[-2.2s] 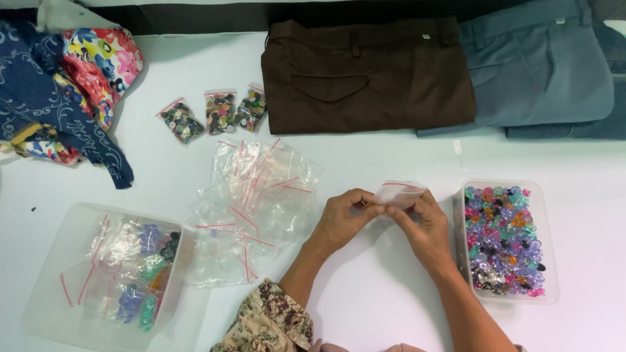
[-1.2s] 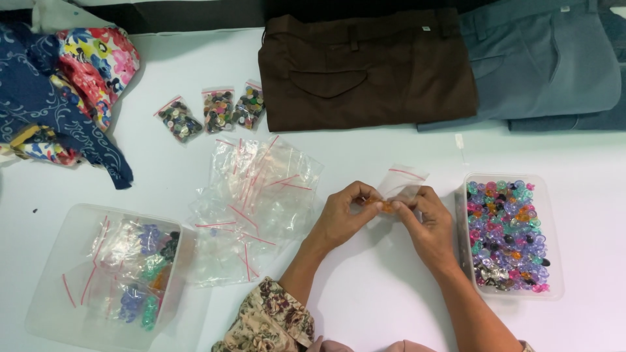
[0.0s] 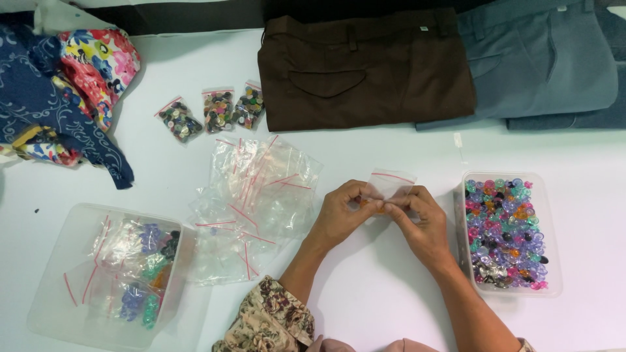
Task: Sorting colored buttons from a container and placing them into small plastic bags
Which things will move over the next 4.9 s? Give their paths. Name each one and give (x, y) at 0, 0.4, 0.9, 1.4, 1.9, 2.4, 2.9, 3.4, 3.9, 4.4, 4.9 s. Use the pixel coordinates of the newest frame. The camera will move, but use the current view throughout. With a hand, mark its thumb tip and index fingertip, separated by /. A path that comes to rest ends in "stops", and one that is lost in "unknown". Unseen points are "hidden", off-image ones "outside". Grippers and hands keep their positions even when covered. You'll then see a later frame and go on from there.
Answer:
small clear zip bag with orange buttons: (389, 192) (390, 201) (398, 207) (404, 206) (389, 194) (391, 196) (390, 205) (388, 208) (391, 206) (395, 208) (390, 208)
left hand: (385, 205)/(376, 198) (389, 211)/(380, 210) (395, 218)/(376, 219) (395, 219)/(388, 209) (380, 191)/(380, 191) (382, 193)/(382, 192) (386, 200)/(386, 194) (386, 205)/(383, 201) (389, 205)/(385, 199) (394, 207)/(392, 199) (383, 201)/(383, 196)
right hand: (385, 206)/(388, 206) (398, 200)/(396, 198) (399, 202)/(399, 199) (396, 203)/(397, 201) (388, 205)/(390, 202) (385, 207)/(389, 208) (400, 198)/(400, 200) (405, 198)/(404, 198) (392, 206)/(395, 207) (379, 214)/(378, 209) (369, 226)/(372, 218)

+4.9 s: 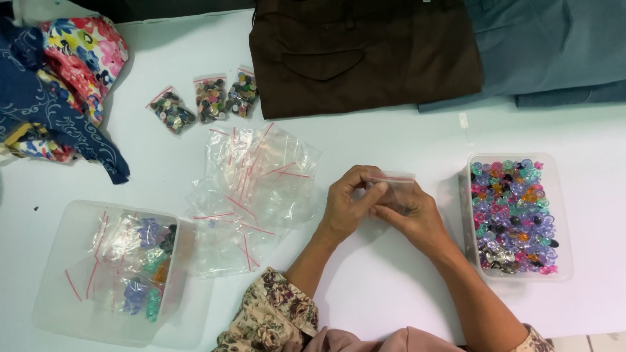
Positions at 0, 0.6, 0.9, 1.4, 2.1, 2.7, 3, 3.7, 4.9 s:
small clear zip bag with orange buttons: (390, 193) (376, 190) (383, 195) (383, 204) (384, 207) (385, 210) (384, 209) (385, 208) (393, 198)
left hand: (383, 185)/(383, 180) (373, 179)/(370, 180) (383, 185)/(378, 185) (379, 185)/(382, 183) (388, 192)/(386, 194) (385, 191)/(384, 191) (384, 191)/(384, 194) (385, 190)/(384, 193) (395, 200)/(393, 192)
right hand: (370, 211)/(372, 203) (378, 201)/(381, 201) (394, 188)/(395, 187) (389, 195)/(387, 188) (396, 190)/(394, 190) (402, 188)/(398, 188) (399, 188)/(397, 191) (383, 201)/(385, 194) (367, 219)/(368, 220)

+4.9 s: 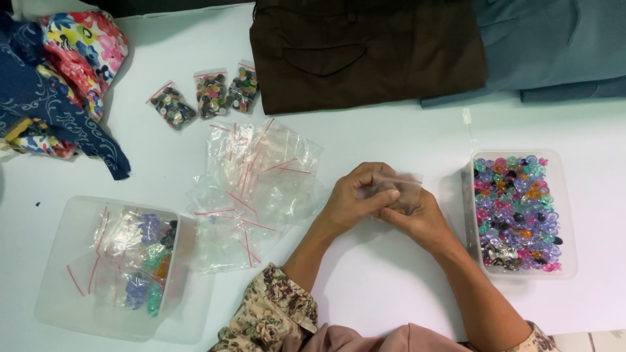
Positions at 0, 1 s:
small clear zip bag with orange buttons: (395, 194) (378, 190)
left hand: (397, 196)/(395, 188) (382, 181)/(378, 174)
right hand: (369, 214)/(369, 216) (375, 202)/(371, 202)

